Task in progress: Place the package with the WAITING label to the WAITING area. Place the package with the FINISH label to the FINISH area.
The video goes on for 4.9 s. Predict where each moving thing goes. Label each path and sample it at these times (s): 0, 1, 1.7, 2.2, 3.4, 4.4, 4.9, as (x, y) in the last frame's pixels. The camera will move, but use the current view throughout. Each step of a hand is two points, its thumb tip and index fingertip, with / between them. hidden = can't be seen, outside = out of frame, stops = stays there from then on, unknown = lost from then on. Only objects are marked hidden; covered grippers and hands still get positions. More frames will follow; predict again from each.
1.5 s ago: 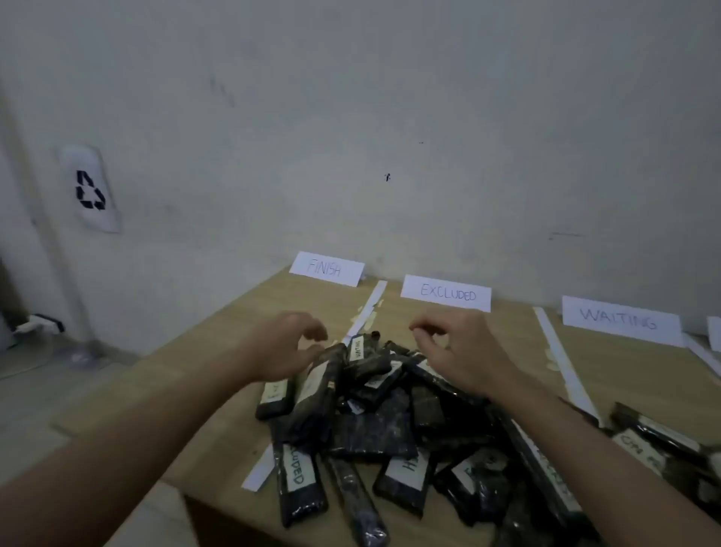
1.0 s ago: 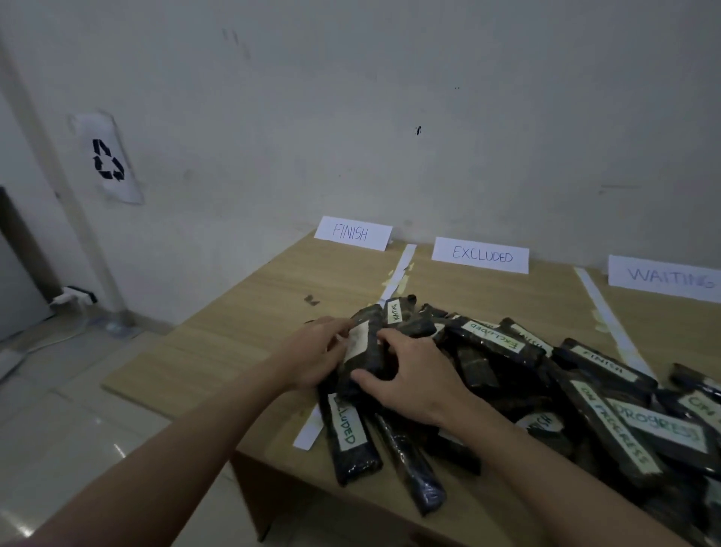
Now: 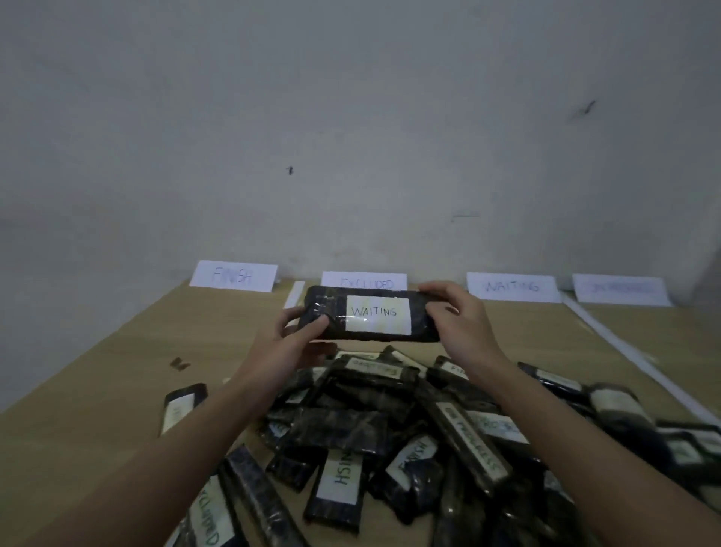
large thick black WAITING package: (374, 315) (515, 310) stops
slim black FINISH package: (554, 382) (554, 382) (554, 382) (555, 383) (333, 304) (193, 289) (196, 291)
left hand: (325, 316)/(320, 305) (470, 317)/(462, 294) (512, 343)/(513, 334) (518, 359)/(522, 348) (312, 301)/(322, 305) (156, 342)/(161, 321) (163, 348)/(161, 327)
right hand: (431, 305)/(415, 288) (516, 318)/(500, 295) (550, 321)/(540, 321) (564, 386)/(530, 368) (348, 322)/(346, 284) (194, 290)/(197, 284) (188, 299)/(190, 294)

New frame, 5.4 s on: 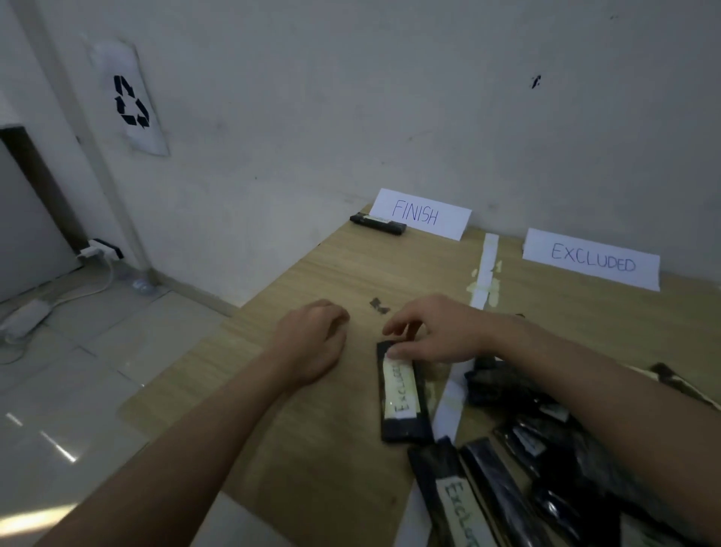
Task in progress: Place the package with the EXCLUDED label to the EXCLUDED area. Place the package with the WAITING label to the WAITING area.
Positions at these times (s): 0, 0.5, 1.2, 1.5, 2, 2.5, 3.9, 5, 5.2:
black EXCLUDED package: (401, 389) (455, 284) (606, 317) (611, 305) (543, 266) (530, 267) hidden (559, 275) (559, 275)
small black WAITING package: (500, 345) (500, 345) (500, 345) (500, 345) (500, 345) (500, 345) (634, 277) outside outside
left hand: (346, 319)/(350, 309) (405, 293)/(410, 302) (571, 303)/(583, 311) (579, 287)/(593, 296) (499, 281)/(493, 275) (503, 287)/(506, 277) (591, 237)/(582, 217) outside outside
right hand: (385, 349)/(378, 332) (485, 276)/(499, 254) (636, 337)/(647, 282) (636, 329)/(627, 286) (560, 273)/(556, 262) (539, 274)/(534, 267) (663, 273)/(658, 244) outside outside

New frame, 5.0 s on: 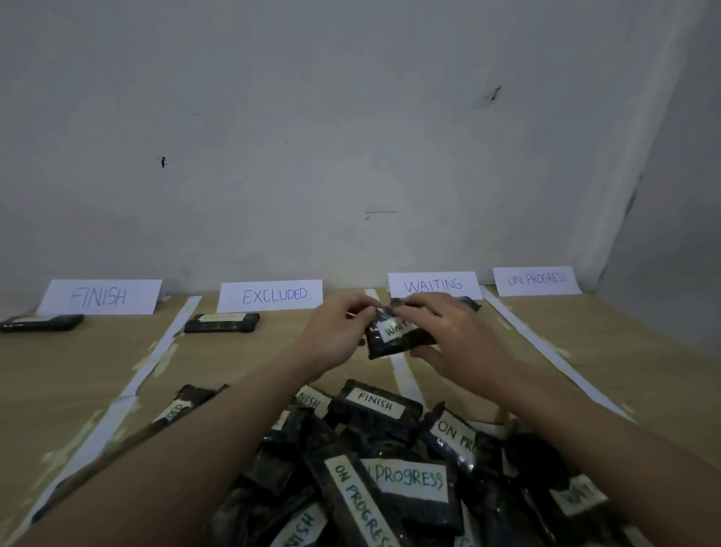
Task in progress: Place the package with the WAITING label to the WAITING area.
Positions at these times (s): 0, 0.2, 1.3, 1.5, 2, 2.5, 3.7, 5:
small black WAITING package: (400, 329) (435, 329) (432, 333) stops
rounded black WAITING package: (534, 457) (534, 457) (534, 457) (532, 434) (457, 371) (426, 367) (463, 354) (500, 357)
slim black WAITING package: hidden hidden hidden hidden (522, 466) (522, 466) (522, 466) (402, 366)
left hand: (368, 303)/(381, 302) (396, 329)/(394, 309) (469, 397)/(475, 375) (487, 415)/(492, 399) (414, 328)/(433, 356) (399, 339)/(409, 352) (441, 365)/(438, 350) (357, 352)/(380, 357)
right hand: (417, 361)/(398, 314) (436, 346)/(427, 308) (534, 381)/(499, 372) (558, 430)/(496, 393) (464, 399)/(462, 338) (438, 403)/(432, 347) (475, 366)/(459, 339) (424, 373)/(413, 337)

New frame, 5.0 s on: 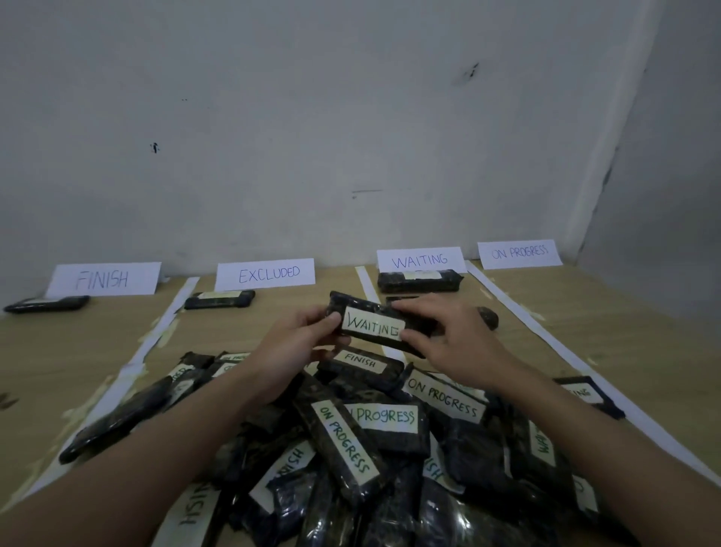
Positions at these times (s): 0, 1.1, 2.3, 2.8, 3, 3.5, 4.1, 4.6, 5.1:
slim black WAITING package: (379, 324) (477, 287) (472, 301) stops
wide flat black WAITING package: (584, 396) (584, 396) (584, 396) (576, 395) (562, 364) (483, 311) (453, 344) stops
left hand: (338, 313)/(360, 317) (432, 310)/(431, 288) (504, 351)/(508, 331) (516, 379)/(520, 358) (497, 374)/(501, 353) (433, 335)/(433, 325) (405, 340)/(406, 329) (386, 341)/(396, 332) (282, 346)/(295, 338)
right hand: (398, 329)/(389, 298) (482, 296)/(473, 276) (522, 333)/(503, 322) (573, 415)/(535, 367) (559, 379)/(531, 331) (478, 342)/(472, 292) (455, 360)/(434, 332) (422, 344)/(402, 336) (336, 367)/(337, 340)

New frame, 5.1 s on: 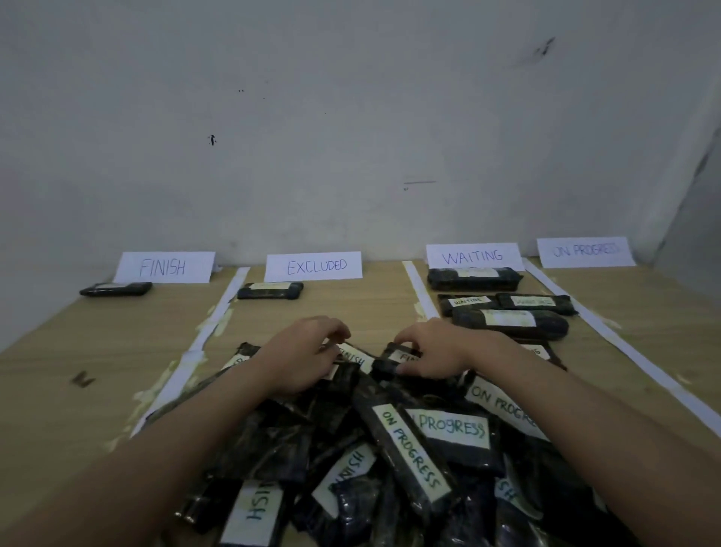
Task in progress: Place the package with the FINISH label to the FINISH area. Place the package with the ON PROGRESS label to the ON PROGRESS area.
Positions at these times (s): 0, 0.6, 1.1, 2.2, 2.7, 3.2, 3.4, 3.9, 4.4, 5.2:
wide black FINISH package: (406, 360) (367, 296) (335, 300) (171, 289) (179, 293) stops
small black ON PROGRESS package: (291, 351) (291, 351) (291, 351) (291, 351) (291, 351) (291, 351) (290, 351) (296, 278) (394, 257) (590, 261)
left hand: (338, 343)/(350, 335) (338, 291)/(347, 289) (305, 296)/(314, 293) (114, 371)/(136, 340) (117, 373)/(139, 348) (188, 352)/(202, 335) (227, 337)/(240, 319) (266, 279)/(275, 274) (372, 262)/(379, 260) (565, 284)/(558, 264)
right hand: (392, 367)/(391, 338) (368, 335)/(362, 263) (339, 341)/(349, 263) (161, 298)/(178, 277) (176, 302)/(177, 296) (263, 341)/(257, 339) (297, 345)/(290, 341) (305, 274)/(294, 250) (390, 267)/(390, 241) (593, 270)/(588, 244)

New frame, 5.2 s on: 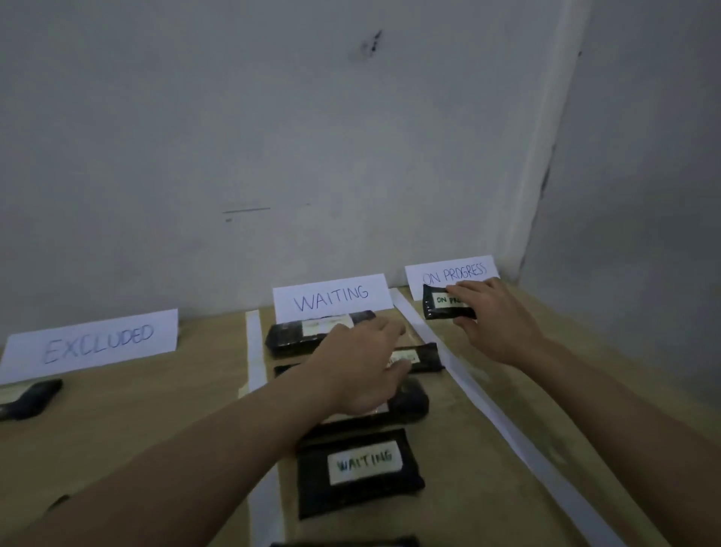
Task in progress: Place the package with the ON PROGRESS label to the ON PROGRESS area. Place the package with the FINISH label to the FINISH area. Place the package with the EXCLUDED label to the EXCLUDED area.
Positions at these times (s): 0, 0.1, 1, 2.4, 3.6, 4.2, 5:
left hand: (415, 352)/(409, 318) (413, 342)/(410, 316) (312, 363)/(311, 340) outside outside outside outside
right hand: (455, 312)/(447, 279) (456, 302)/(447, 276) (362, 332)/(343, 306) outside outside outside outside

